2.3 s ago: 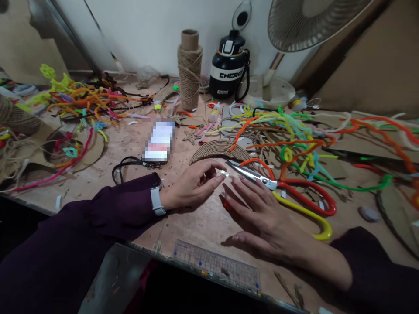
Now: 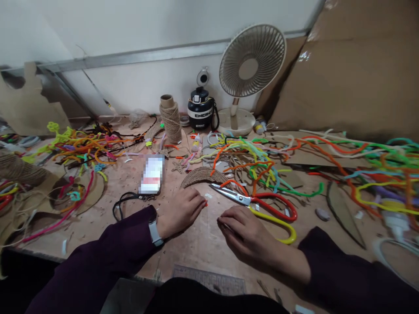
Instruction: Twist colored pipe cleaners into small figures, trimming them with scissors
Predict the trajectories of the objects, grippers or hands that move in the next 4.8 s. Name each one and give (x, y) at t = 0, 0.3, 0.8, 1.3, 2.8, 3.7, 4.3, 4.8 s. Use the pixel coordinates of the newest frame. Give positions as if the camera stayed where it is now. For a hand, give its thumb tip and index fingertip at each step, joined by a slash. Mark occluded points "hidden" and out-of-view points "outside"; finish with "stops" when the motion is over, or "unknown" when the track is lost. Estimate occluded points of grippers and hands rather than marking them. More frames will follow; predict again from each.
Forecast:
small orange pipe cleaner figure: (206, 203) (204, 200) (201, 194) stops
yellow pipe cleaner: hidden hidden hidden hidden hidden (246, 147) (255, 141) (317, 108)
long orange pipe cleaner: (221, 151) (221, 151) (221, 151) (232, 145) (220, 151) (225, 146) (225, 151) (225, 156)
left hand: (206, 204)/(205, 202) (202, 202)/(205, 194) (202, 200)/(202, 188) (204, 183)/(205, 184) (214, 178)/(216, 185) (204, 165)/(206, 173) (208, 173)/(209, 157) (211, 176)/(214, 163)
right hand: (227, 227)/(218, 222) (230, 226)/(222, 222) (248, 179)/(247, 179) (250, 170)/(251, 173) (228, 184)/(222, 188) (255, 154)/(249, 154) (266, 146)/(267, 149) (333, 126)/(326, 122)

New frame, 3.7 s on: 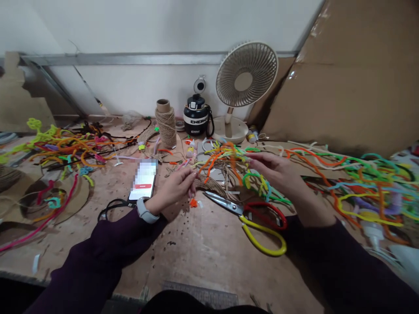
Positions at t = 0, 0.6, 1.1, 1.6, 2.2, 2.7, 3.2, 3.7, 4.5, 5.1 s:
yellow pipe cleaner: (240, 156) (248, 150) (307, 124) (229, 199) (239, 199) (241, 222) (242, 205) (256, 201) (240, 203) (229, 209)
long orange pipe cleaner: (219, 154) (219, 159) (219, 164) stops
left hand: (198, 172)/(200, 180) (202, 181)/(204, 165) (205, 184)/(209, 171) (219, 209)/(220, 193) (219, 220)/(210, 216) (220, 232)/(215, 231) (208, 208)/(203, 222) (201, 186)/(203, 198) (217, 224)/(212, 226) (219, 207)/(211, 210)
right hand: (248, 164)/(242, 163) (259, 156)/(259, 159) (322, 143)/(314, 138) (237, 199)/(234, 198) (254, 198)/(247, 178) (225, 231)/(231, 235) (258, 204)/(268, 216) (275, 197)/(287, 198) (251, 203)/(264, 210) (229, 203)/(226, 205)

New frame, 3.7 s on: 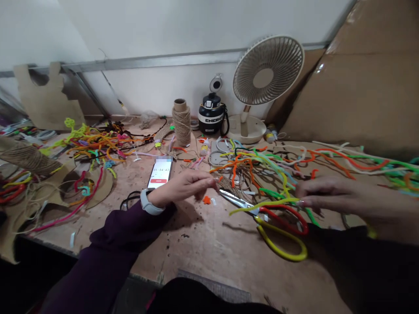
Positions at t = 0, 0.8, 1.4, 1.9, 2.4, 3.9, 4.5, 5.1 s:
yellow pipe cleaner: (275, 202) (257, 202) (245, 208) (238, 208) (232, 216) (245, 210) (238, 204) (229, 196)
left hand: (218, 183)/(219, 195) (233, 222)/(227, 224) (235, 204)/(226, 208) (229, 191)/(224, 203) (236, 204)/(224, 210) (234, 220)/(221, 226) (227, 195)/(220, 209) (225, 190)/(220, 203)
right hand: (296, 198)/(310, 201) (269, 203)/(283, 212) (246, 202)/(242, 204) (240, 206)/(247, 215) (237, 207)/(245, 216) (240, 219)/(245, 223) (244, 199)/(245, 205) (234, 215)/(227, 209)

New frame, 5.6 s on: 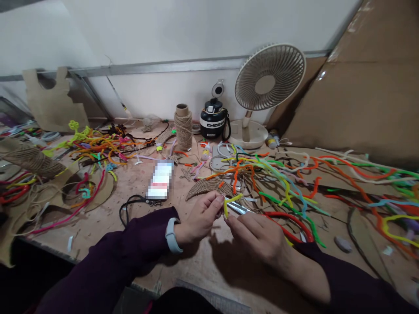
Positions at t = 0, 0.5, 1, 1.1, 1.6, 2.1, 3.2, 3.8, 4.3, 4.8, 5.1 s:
yellow pipe cleaner: (227, 203) (227, 199) (235, 202) (236, 201) (234, 201) (234, 201) (233, 206) (234, 206) (232, 213) (233, 202) (231, 200)
left hand: (226, 195)/(221, 207) (220, 193)/(220, 205) (228, 203)/(223, 212) (228, 202)/(224, 213) (224, 195)/(223, 209) (226, 204)/(227, 212) (224, 211)/(224, 217) (224, 211)/(227, 217) (224, 206)/(226, 215) (225, 204)/(227, 210) (224, 204)/(227, 210)
right hand: (234, 223)/(226, 220) (235, 216)/(233, 220) (233, 214)/(230, 216) (234, 212)/(232, 218) (234, 211)/(235, 221) (232, 210)/(232, 218) (230, 212)/(231, 222) (230, 212)/(234, 223) (235, 208)/(236, 224) (230, 210)/(232, 220) (229, 208)/(232, 218)

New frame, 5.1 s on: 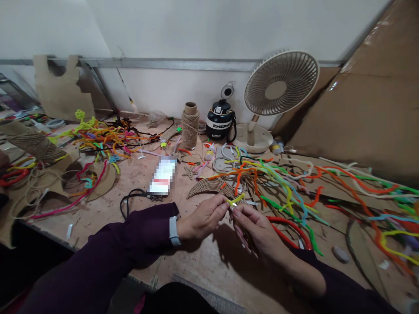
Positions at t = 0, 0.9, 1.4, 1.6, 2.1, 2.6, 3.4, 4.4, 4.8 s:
yellow pipe cleaner: (234, 201) (236, 207) (235, 210) (236, 220) (238, 212) (239, 217) (237, 215) (234, 204) (232, 210)
left hand: (227, 205)/(229, 211) (230, 202)/(224, 209) (231, 203)/(223, 209) (233, 211)/(223, 216) (230, 195)/(225, 212) (234, 213)/(228, 218) (233, 214)/(233, 217) (231, 203)/(230, 204) (231, 205)/(224, 214)
right hand: (232, 209)/(234, 220) (229, 214)/(231, 226) (229, 217)/(233, 222) (233, 215)/(239, 219) (238, 210)/(242, 215) (238, 210)/(240, 215) (240, 210)/(243, 218) (242, 209)/(239, 217) (238, 211)/(238, 217)

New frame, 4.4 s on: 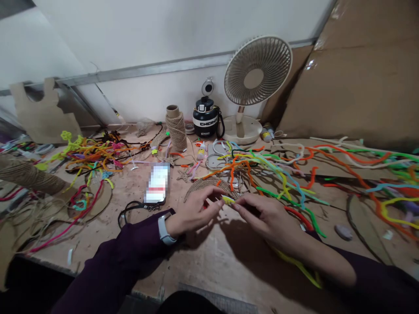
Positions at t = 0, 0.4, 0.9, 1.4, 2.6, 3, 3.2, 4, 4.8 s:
yellow pipe cleaner: (228, 201) (228, 207) (228, 204) (230, 207) (221, 196) (219, 194) (221, 197) (229, 216) (230, 211)
left hand: (224, 200)/(225, 201) (226, 203)/(220, 212) (227, 196)/(222, 206) (227, 198)/(222, 211) (217, 186)/(214, 198) (213, 184)/(211, 197) (216, 188)/(211, 199) (228, 208)/(218, 218) (230, 209)/(230, 222)
right hand: (236, 205)/(235, 213) (233, 208)/(235, 213) (232, 215)/(229, 219) (234, 219)/(226, 216) (225, 208)/(232, 213) (225, 206)/(232, 213) (223, 209)/(229, 213) (229, 211)/(229, 214) (238, 205)/(233, 207)

